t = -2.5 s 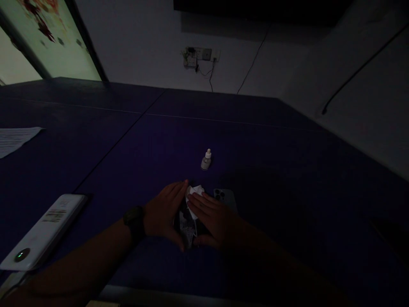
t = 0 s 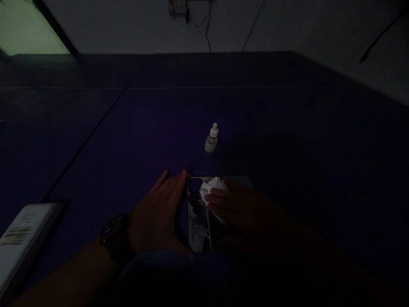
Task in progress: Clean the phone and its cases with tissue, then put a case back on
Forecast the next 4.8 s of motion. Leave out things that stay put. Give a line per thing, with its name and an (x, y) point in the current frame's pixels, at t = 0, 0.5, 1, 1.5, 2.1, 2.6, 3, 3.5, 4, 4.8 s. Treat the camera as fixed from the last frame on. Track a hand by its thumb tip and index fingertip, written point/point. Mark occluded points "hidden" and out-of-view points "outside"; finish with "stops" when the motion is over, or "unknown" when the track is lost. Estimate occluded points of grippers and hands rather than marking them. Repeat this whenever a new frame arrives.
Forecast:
white tissue: (213, 196) (200, 205) (210, 185) (210, 188) (203, 212) (200, 206) (204, 211) (214, 222) (208, 227) (209, 232)
right hand: (212, 245)/(201, 208) (206, 259)/(195, 209) (204, 236)/(197, 196) (200, 244)/(196, 196) (207, 265)/(191, 220) (207, 261)/(191, 222) (217, 254)/(198, 225) (225, 266)/(206, 246) (221, 266)/(207, 248) (220, 265)/(206, 250)

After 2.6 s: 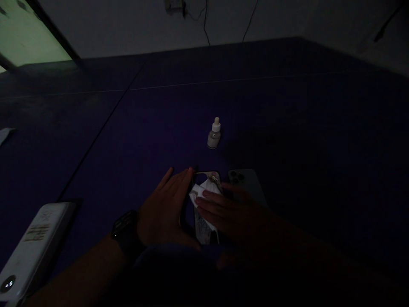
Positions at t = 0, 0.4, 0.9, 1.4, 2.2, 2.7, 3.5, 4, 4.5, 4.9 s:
white tissue: (206, 201) (209, 206) (220, 216) (214, 221) (215, 226) (219, 207) (219, 203) (216, 195) (211, 199) (215, 196)
right hand: (215, 253)/(197, 217) (224, 246)/(205, 219) (233, 258)/(213, 239) (229, 257)/(214, 242) (228, 257)/(213, 243) (226, 250)/(210, 224) (222, 237)/(210, 215) (220, 239)/(205, 205) (216, 237)/(203, 208) (213, 234)/(204, 204)

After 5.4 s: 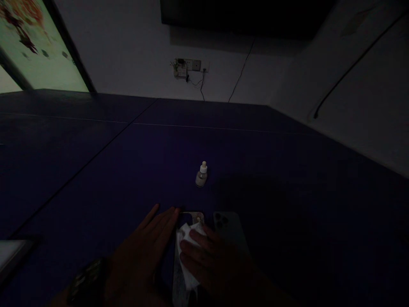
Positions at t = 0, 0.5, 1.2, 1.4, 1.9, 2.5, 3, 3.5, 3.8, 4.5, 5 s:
white tissue: (190, 251) (187, 272) (190, 258) (203, 242) (194, 245) (199, 239) (192, 253) (205, 238) (199, 241) (203, 230) (195, 217)
right hand: (195, 280)/(183, 261) (191, 303)/(183, 288) outside/(183, 267) outside/(188, 256) outside/(187, 254) (195, 301)/(186, 251) outside/(184, 261) (197, 284)/(190, 245) (189, 291)/(185, 242) (190, 280)/(189, 231) (181, 261)/(184, 216)

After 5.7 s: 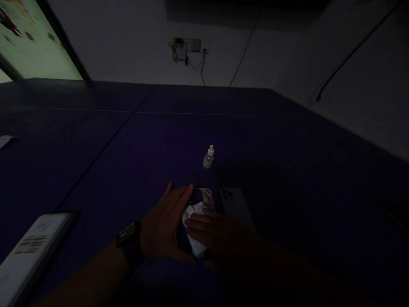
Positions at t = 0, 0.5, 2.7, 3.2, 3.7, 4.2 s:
white tissue: (196, 227) (198, 235) (202, 202) (202, 209) (198, 244) (200, 243)
patterned phone case: (202, 221) (199, 232) (199, 232) (199, 228) (199, 224) (209, 260)
left hand: (193, 271)/(192, 188) (195, 303)/(195, 189) (192, 301)/(187, 187) unknown
right hand: (199, 266)/(183, 235) (199, 274)/(186, 237) (214, 236)/(196, 225) (213, 245)/(195, 233) (209, 268)/(196, 262) (207, 259)/(201, 261)

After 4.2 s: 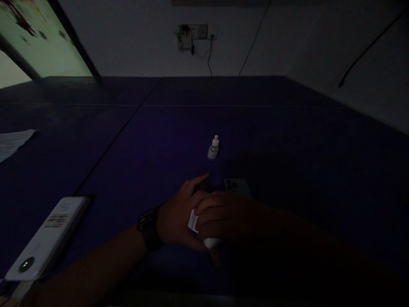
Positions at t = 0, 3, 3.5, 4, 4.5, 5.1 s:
white tissue: (203, 226) (213, 219) (215, 225) (214, 214) (220, 171) (219, 161)
patterned phone case: (212, 243) hidden hidden hidden (211, 192) (211, 195)
right hand: (209, 240)/(203, 242) (239, 236)/(208, 225) (243, 244)/(206, 234) (225, 230)/(204, 220) (224, 180)/(212, 169) (222, 169)/(211, 160)

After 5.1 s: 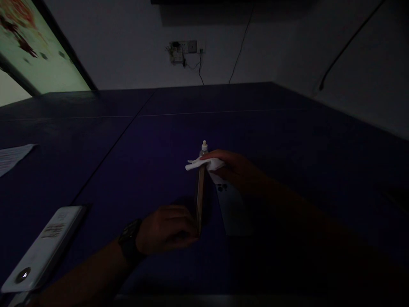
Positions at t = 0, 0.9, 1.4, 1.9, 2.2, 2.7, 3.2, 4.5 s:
white tissue: (205, 164) (199, 177) (198, 176) (197, 183) (197, 187) (198, 189) (194, 197) (228, 154)
patterned phone case: (201, 196) (198, 200) (198, 199) (198, 204) (198, 206) (198, 207) (194, 202) (187, 200)
left hand: (198, 238)/(199, 240) (197, 239)/(195, 236) (198, 240)/(196, 237) (199, 239)/(196, 237) (199, 240)/(196, 238) (198, 241)/(195, 238) (197, 233)/(193, 229) (196, 237)/(199, 194)
right hand: (208, 171)/(199, 163) (209, 184)/(192, 182) (207, 192)/(191, 187) (209, 196)/(189, 189) (211, 201)/(190, 193) (212, 206)/(191, 196) (206, 229)/(186, 198) (229, 165)/(218, 152)

